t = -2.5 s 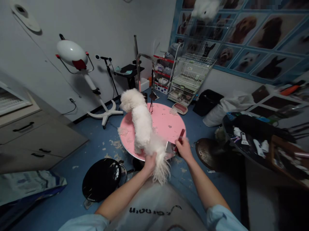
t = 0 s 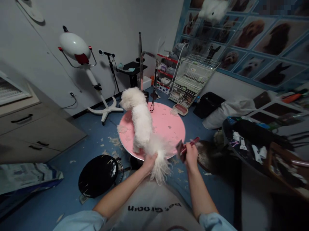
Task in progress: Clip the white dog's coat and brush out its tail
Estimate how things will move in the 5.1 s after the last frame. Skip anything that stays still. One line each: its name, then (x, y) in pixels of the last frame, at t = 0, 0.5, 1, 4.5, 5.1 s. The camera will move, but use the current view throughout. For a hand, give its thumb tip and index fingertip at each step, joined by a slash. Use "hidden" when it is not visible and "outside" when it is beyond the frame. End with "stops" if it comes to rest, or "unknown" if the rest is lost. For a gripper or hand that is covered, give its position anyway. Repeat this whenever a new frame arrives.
red-handled slicker brush: (185, 148) (172, 138) (157, 143) (186, 153) (170, 142)
right hand: (181, 143)/(180, 145) (172, 135)/(172, 137) (159, 135)/(160, 135) (186, 163)/(183, 155) (176, 139)/(176, 141)

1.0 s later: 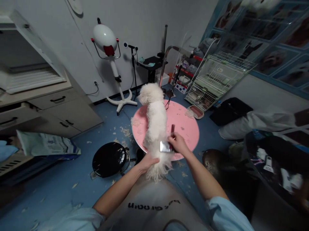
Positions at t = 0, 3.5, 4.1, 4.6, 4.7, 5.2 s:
red-handled slicker brush: (169, 143) (202, 162) (184, 145) (203, 144) (203, 148) (198, 149)
right hand: (173, 135)/(174, 136) (200, 172)/(197, 162) (191, 144)/(191, 146) (201, 143)/(201, 145) (203, 143)/(203, 145) (206, 147)/(206, 153)

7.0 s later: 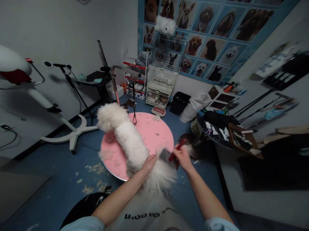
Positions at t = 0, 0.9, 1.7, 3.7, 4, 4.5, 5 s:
red-handled slicker brush: (171, 155) (170, 157) (174, 161) (172, 166) (171, 166) (169, 171) (175, 156)
fluffy white dog: hidden (131, 141) (134, 141) (135, 144) (134, 145) (132, 149) (130, 146)
right hand: (181, 143)/(183, 144) (180, 146)/(181, 146) (170, 160)/(169, 158) (169, 163)/(168, 166) (169, 164)/(169, 164) (173, 160)/(172, 161) (173, 154)/(170, 157)

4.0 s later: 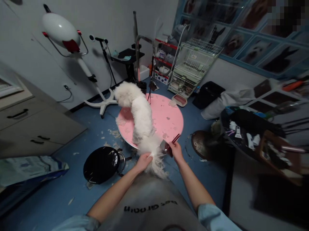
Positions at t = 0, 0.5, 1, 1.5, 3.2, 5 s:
red-handled slicker brush: (169, 146) (166, 148) (177, 139) (162, 142) (158, 103) (134, 130)
fluffy white dog: (142, 117) (139, 118) (137, 116) (135, 114) hidden (152, 111)
left hand: (154, 156)/(155, 159) (155, 155)/(157, 157) (154, 155)/(156, 154) (148, 150)/(150, 151) unknown
right hand: (168, 143)/(168, 144) (172, 141)/(172, 142) (174, 137)/(172, 138) (166, 136)/(166, 138) (151, 104)/(151, 106) (136, 128)/(136, 129)

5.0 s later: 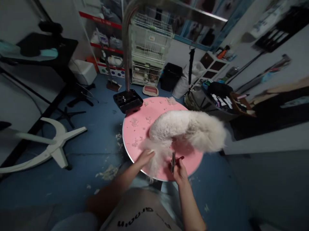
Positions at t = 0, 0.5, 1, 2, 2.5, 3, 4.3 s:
red-handled slicker brush: (175, 162) (189, 155) (171, 155) (167, 161) (192, 151) (166, 162) (173, 160)
left hand: (152, 155)/(152, 155) (156, 167)/(157, 162) (154, 174)/(155, 168) (152, 170)/(151, 164) (153, 171)/(151, 164) (149, 167)/(153, 163) unknown
right hand: (177, 158)/(175, 158) (179, 153)/(179, 150) (167, 159)/(170, 154) (170, 156)/(172, 153) (186, 151)/(185, 151) (173, 156)/(174, 154) (178, 157)/(177, 157)

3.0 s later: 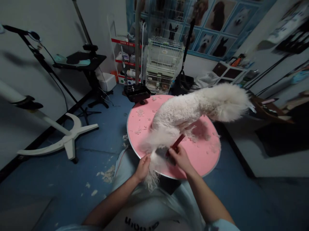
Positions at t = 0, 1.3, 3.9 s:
red-handled slicker brush: (170, 150) (180, 150) (182, 156)
right hand: (179, 142)/(181, 143) (186, 146)/(185, 148) (188, 148)/(186, 150)

